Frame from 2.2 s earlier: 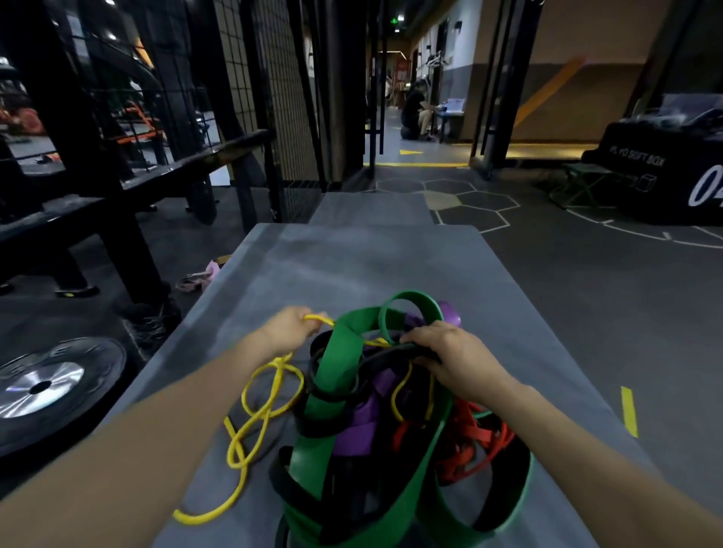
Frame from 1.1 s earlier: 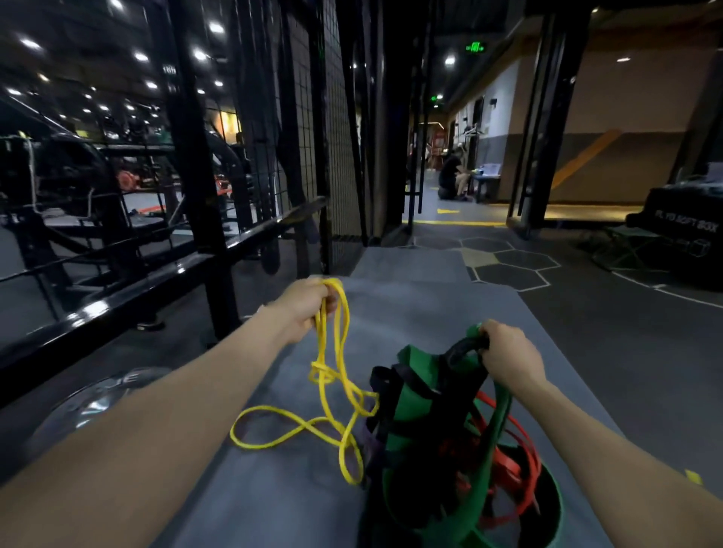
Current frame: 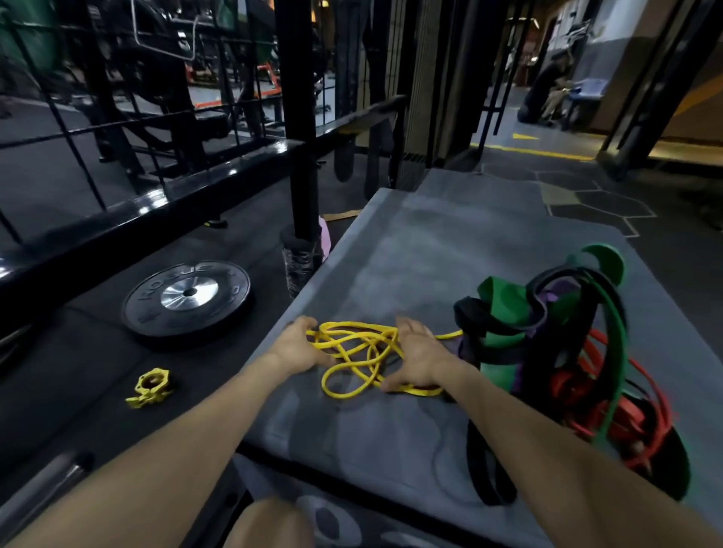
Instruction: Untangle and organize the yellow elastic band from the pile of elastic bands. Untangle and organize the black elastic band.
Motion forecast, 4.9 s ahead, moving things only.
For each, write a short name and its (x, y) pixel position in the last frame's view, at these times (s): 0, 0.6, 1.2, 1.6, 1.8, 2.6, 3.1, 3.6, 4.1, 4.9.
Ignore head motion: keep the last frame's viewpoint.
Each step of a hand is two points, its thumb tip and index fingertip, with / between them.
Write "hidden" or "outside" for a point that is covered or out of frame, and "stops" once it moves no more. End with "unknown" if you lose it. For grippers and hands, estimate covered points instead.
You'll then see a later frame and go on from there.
yellow elastic band: (359, 354) (385, 305) (445, 227) (433, 263) stops
green elastic band: (542, 339) (542, 339) (542, 339) (542, 339) (542, 339) (659, 482) (523, 359) (461, 333) (442, 329) (481, 327)
black elastic band: (525, 356) (525, 356) (525, 356) (525, 356) (525, 356) (566, 380) (502, 402) (478, 390) (465, 365) (445, 380)
red elastic band: (610, 401) (610, 401) (610, 401) (610, 401) (610, 401) (621, 429) (596, 398) stops
left hand: (335, 364)/(314, 325) (355, 304)/(351, 290) (430, 217)/(422, 211) (443, 225)/(430, 210) (462, 235)/(457, 227) (599, 449)/(560, 399) (455, 346)/(456, 326) (383, 349)/(395, 329) (373, 341)/(400, 315) (429, 382)/(409, 335)
right hand: (380, 388)/(399, 318) (381, 293)/(397, 289) (441, 216)/(458, 208) (481, 211)/(485, 203) (517, 218)/(521, 209) (619, 392)/(623, 383) (537, 340)/(546, 345) (489, 337)/(498, 326) (483, 316)/(479, 309) (423, 323)/(418, 311)

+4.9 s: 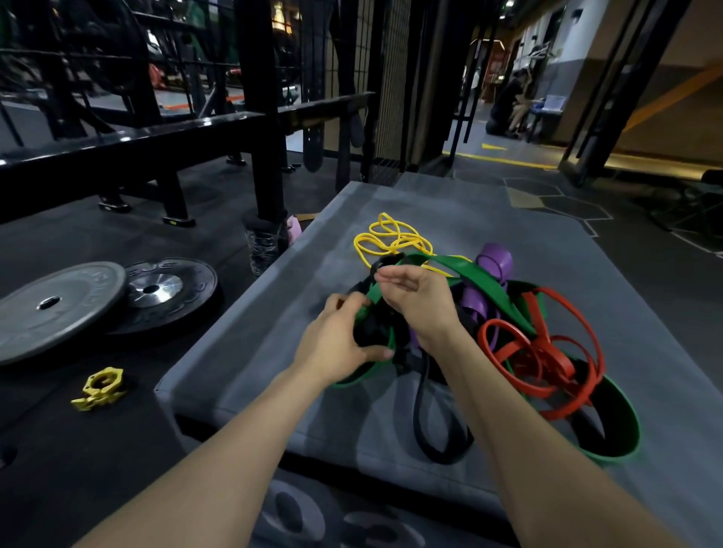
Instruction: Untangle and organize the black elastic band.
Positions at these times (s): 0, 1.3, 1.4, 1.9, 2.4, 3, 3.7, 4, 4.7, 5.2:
green elastic band: (435, 271) (427, 267) (426, 265) (404, 290) (409, 277) (402, 285) (381, 262) (370, 235) (359, 289) (343, 306)
black elastic band: (407, 345) (383, 332) (381, 335) (376, 341) (380, 329) (385, 334) (385, 334) (385, 334) (327, 322) (389, 311)
left hand: (391, 349)/(370, 304) (276, 300)/(258, 309) (281, 308)/(239, 297) (348, 364)/(330, 321) (320, 288)/(317, 273) (320, 311)/(318, 304) (367, 220)/(360, 223) (301, 175)/(294, 197) (301, 315)/(300, 310) (275, 330)/(277, 316)
right hand: (384, 290)/(379, 278) (449, 262)/(454, 274) (438, 261)/(439, 275) (374, 373)/(379, 322) (397, 319)/(388, 312) (415, 305)/(434, 281) (400, 280)/(413, 230) (398, 279)/(407, 252) (310, 329)/(329, 330) (407, 266)/(408, 270)

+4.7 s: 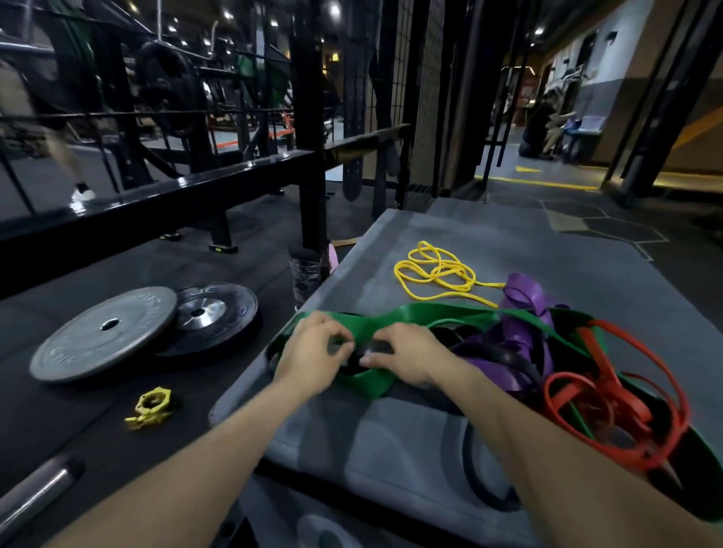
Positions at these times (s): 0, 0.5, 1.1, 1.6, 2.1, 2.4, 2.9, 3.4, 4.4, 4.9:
green elastic band: (407, 319) (391, 337) (395, 350) (400, 316) (373, 286) (425, 304) (433, 303) (446, 307) (432, 296) (512, 222)
black elastic band: (378, 353) (442, 343) (408, 341) (398, 346) (388, 325) (477, 334) (495, 347) (511, 337) (479, 265) (513, 208)
left hand: (349, 344)/(348, 339) (324, 359)/(326, 344) (360, 367)/(359, 362) (343, 302)/(338, 304) (342, 299)/(349, 269) (355, 268)/(338, 261) (396, 323)/(376, 280) (383, 313)/(406, 296) (470, 102)/(481, 112) (486, 192)/(451, 179)
right hand: (359, 359)/(378, 360) (458, 297)/(459, 301) (432, 346)/(425, 320) (391, 369)/(392, 353) (387, 320)/(385, 312) (506, 278)/(505, 277) (575, 280)/(578, 305) (612, 313)/(644, 329) (437, 221)/(446, 226) (549, 88)/(562, 80)

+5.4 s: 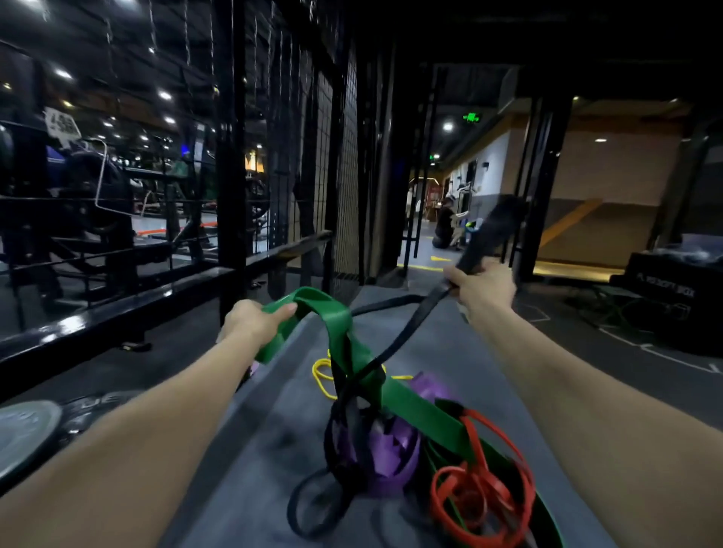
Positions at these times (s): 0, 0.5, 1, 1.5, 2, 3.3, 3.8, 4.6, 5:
green elastic band: (367, 373) (401, 423) stops
black elastic band: (384, 356) (360, 390) (334, 416) (326, 417) (335, 400) (323, 413) (340, 401) (326, 413) (309, 422)
purple elastic band: (386, 446) (386, 446) (386, 446) (375, 457) (409, 453) (420, 471) (400, 437) (403, 473) (399, 473)
left hand: (295, 301)/(270, 327) (294, 358)/(293, 349) (344, 447)/(317, 403) (296, 411)/(306, 397) (273, 424)/(277, 407) (376, 471)/(388, 447) (350, 383)/(340, 390) (285, 385)/(287, 392) (362, 481)/(381, 450)
right hand: (442, 265)/(454, 277) (416, 321)/(425, 329) (378, 352)/(385, 350) (399, 475)/(386, 429) (428, 447)/(413, 436) (452, 485)/(418, 459) (436, 461)/(423, 418) (441, 478)/(409, 450) (432, 504)/(404, 455)

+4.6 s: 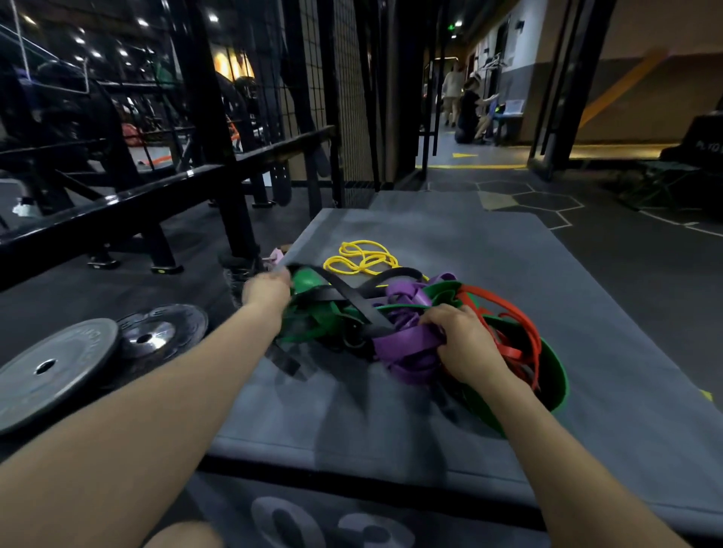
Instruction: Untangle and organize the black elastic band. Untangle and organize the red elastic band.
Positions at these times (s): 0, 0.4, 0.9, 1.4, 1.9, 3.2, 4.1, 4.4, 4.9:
black elastic band: (339, 299) (322, 306) (338, 276) (337, 302) (346, 311) (337, 316) stops
red elastic band: (505, 337) (505, 337) (505, 337) (505, 337) (505, 337) (500, 353) (553, 343) (541, 341) (562, 322)
purple elastic band: (409, 337) (406, 338) (411, 315) (400, 328) (406, 337) (440, 332) stops
left hand: (290, 272)/(294, 280) (373, 349)/(391, 324) (324, 244)/(312, 245) (316, 316)/(309, 310) (375, 369)/(343, 310) (490, 298)/(473, 323) (560, 369)/(534, 335) (520, 323)/(529, 319) (549, 255)/(555, 265)
right hand: (449, 341)/(418, 321) (440, 363)/(412, 325) (460, 321)/(438, 294) (435, 330)/(415, 312) (422, 370)/(416, 327) (499, 335)/(495, 322) (587, 286)/(594, 286) (563, 309)/(558, 300) (572, 272)/(559, 276)

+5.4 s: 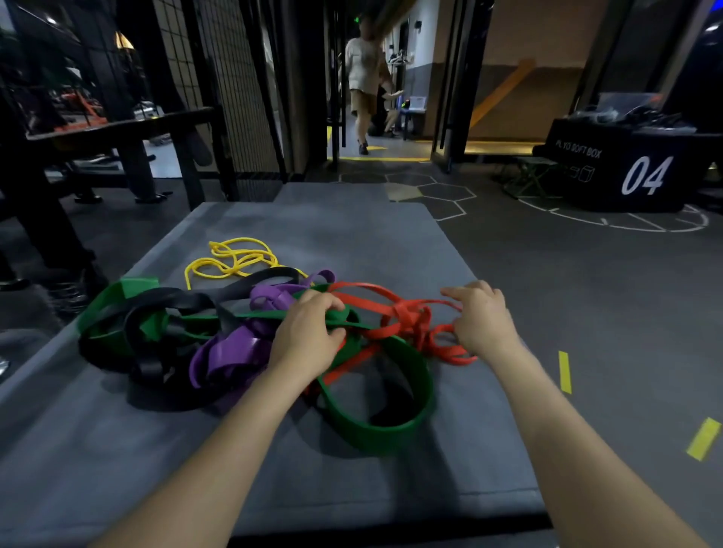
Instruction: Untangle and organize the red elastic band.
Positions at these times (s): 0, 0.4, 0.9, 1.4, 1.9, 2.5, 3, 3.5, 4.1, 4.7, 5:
green elastic band: (339, 333) (331, 345) (320, 348) (317, 361) (311, 339) stops
red elastic band: (404, 323) (381, 322) (365, 324) (367, 338) (368, 342) (360, 308) (359, 316) (358, 318) (338, 314) (354, 322) (362, 299)
left hand: (341, 324)/(341, 304) (341, 339)/(331, 318) (314, 318)/(309, 311) (316, 322)/(302, 320) (361, 343)/(356, 323) (330, 267)/(339, 282) (310, 264)/(320, 275) (316, 260)/(329, 270) (284, 254)/(286, 271) (365, 277)/(338, 297) (327, 204)/(316, 241)
right hand: (462, 320)/(445, 286) (376, 350)/(381, 322) (350, 337)/(373, 331) (387, 358)/(383, 351) (396, 360)/(390, 344) (366, 305)/(365, 312) (411, 261)/(414, 271) (395, 276)/(407, 274) (343, 278)/(349, 297) (359, 301)/(350, 298) (389, 284)/(380, 276)

